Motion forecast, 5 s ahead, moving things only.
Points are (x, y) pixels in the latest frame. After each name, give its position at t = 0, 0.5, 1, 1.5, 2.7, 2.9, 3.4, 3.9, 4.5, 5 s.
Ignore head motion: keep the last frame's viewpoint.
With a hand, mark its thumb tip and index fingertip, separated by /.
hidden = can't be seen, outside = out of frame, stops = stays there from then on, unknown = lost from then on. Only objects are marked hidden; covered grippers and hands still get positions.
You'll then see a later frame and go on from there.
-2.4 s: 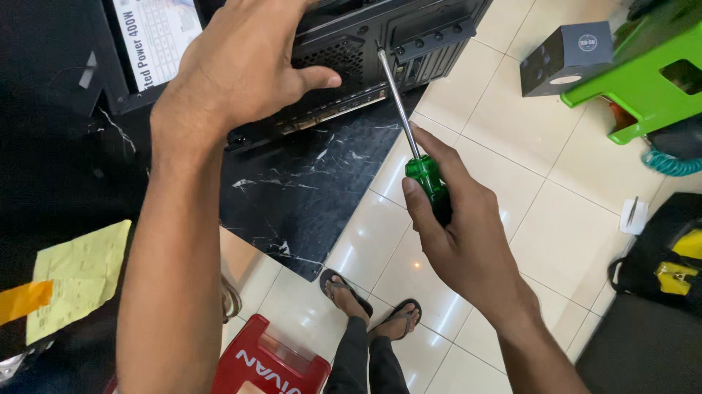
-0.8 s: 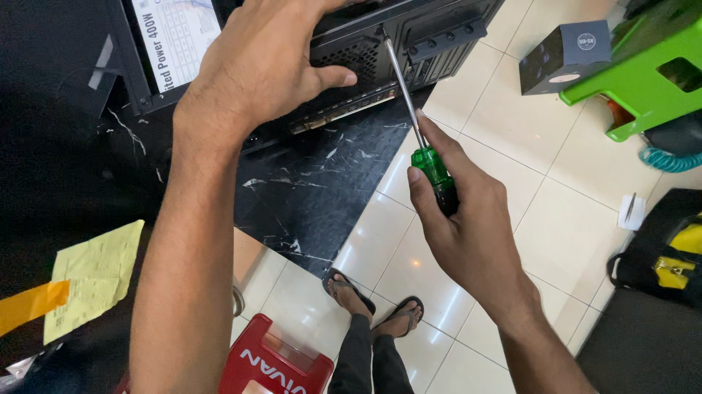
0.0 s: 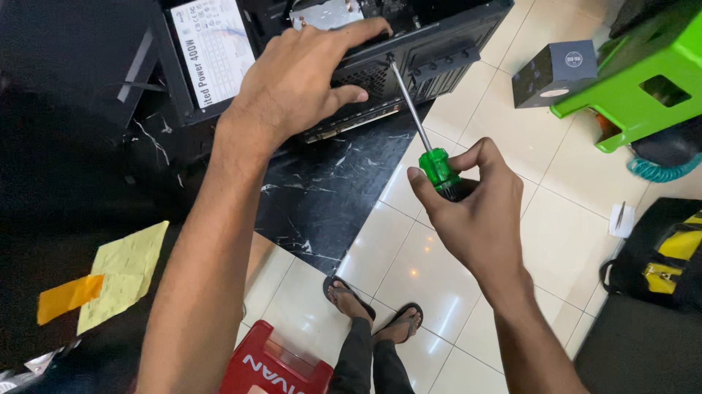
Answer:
green and black handled screwdriver: (433, 160) (440, 150) (444, 151) (428, 158) (433, 152) (432, 156) (432, 151) (431, 148) stops
right hand: (413, 170)/(455, 175) (429, 161)/(442, 179) (429, 169)/(453, 164) (413, 176)/(431, 186) (436, 175)/(435, 177) (468, 155)/(420, 179) (464, 156)/(419, 165) (465, 162)/(414, 165) (469, 154)/(440, 194) (461, 158)/(416, 169)

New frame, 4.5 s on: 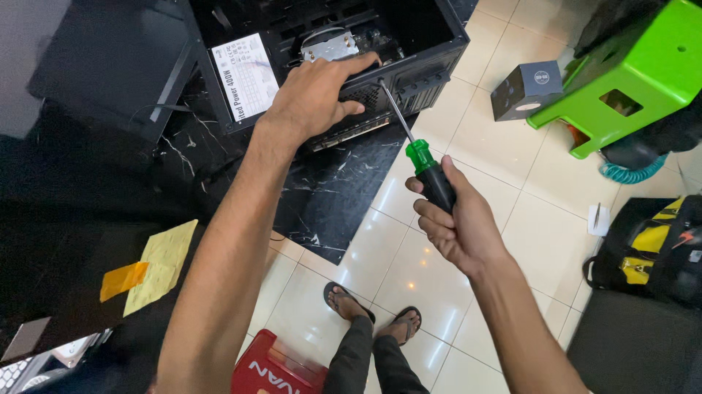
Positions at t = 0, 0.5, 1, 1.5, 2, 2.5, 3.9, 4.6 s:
green and black handled screwdriver: (417, 150) (414, 149) (416, 149) (446, 193) (623, 207) outside outside (489, 20)
left hand: (362, 111)/(376, 54) (361, 112)/(374, 55) (361, 113)/(377, 56) (364, 109)/(378, 57) (422, 49)/(407, 9) outside outside outside
right hand: (444, 155)/(425, 186) (439, 158)/(405, 167) (436, 153)/(409, 167) (465, 200)/(437, 215) (652, 229)/(602, 233) outside outside (500, 41)/(503, 12)

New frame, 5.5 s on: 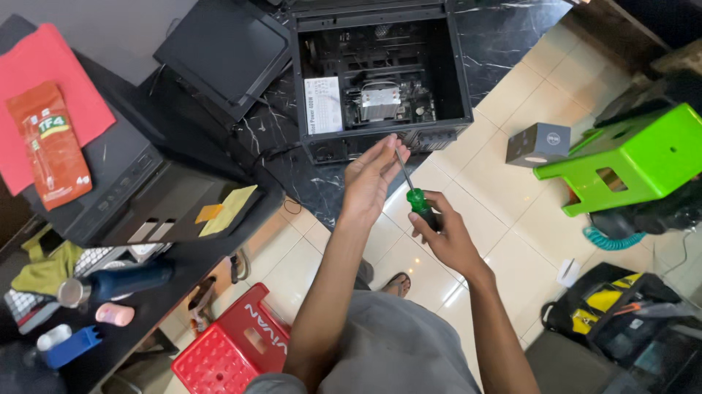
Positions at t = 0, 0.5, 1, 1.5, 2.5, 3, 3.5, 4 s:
green and black handled screwdriver: (415, 196) (412, 112) (443, 49) (421, 45) stops
left hand: (395, 142)/(393, 136) (356, 56)/(379, 69) (408, 63)/(406, 103) (412, 74)/(407, 112) (409, 60)/(399, 110) (403, 75)/(386, 120) (408, 53)/(393, 116) (407, 52)/(386, 116)
right hand: (414, 219)/(414, 197) (408, 129)/(408, 113) (439, 63)/(438, 53) (418, 58)/(418, 48) (423, 56)/(422, 50) stops

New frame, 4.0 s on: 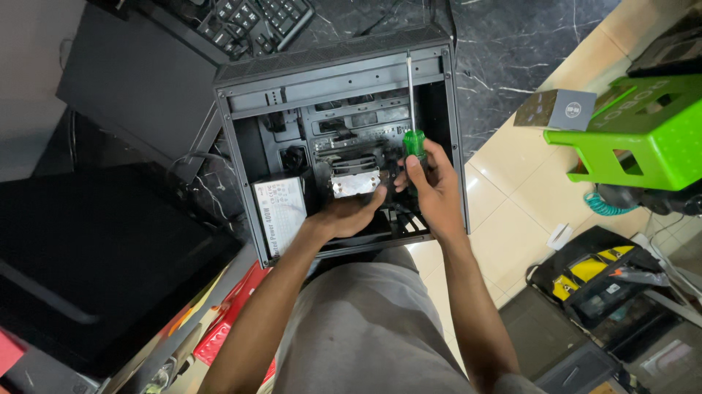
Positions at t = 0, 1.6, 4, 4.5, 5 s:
green and black handled screwdriver: (414, 139) (386, 331) (345, 295) stops
left hand: (388, 184)/(366, 225) (337, 254)/(345, 225) unknown
right hand: (413, 158)/(410, 141) (380, 347)/(390, 325) (340, 308)/(349, 290) (340, 309)/(344, 291) (339, 302)/(350, 300)

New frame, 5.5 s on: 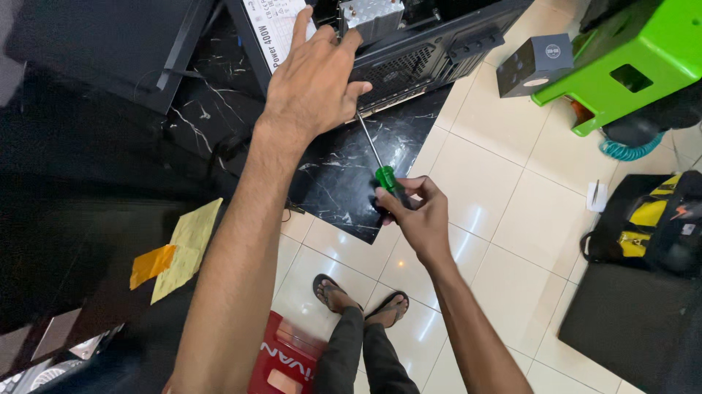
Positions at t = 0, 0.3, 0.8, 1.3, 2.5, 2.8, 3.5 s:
green and black handled screwdriver: (384, 174) (386, 175) (387, 176) (385, 169) (379, 175) (400, 199) (555, 207)
left hand: (369, 92)/(354, 48) (370, 91)/(353, 49) (370, 92)/(354, 49) (368, 85)/(354, 41) (368, 90)/(353, 45) (369, 87)/(356, 44) (414, 51)/(379, 12)
right hand: (380, 191)/(399, 185) (405, 170)/(391, 191) (409, 170)/(382, 189) (402, 175)/(375, 178) (378, 184)/(369, 188) (395, 212)/(391, 210) (552, 236)/(525, 218)

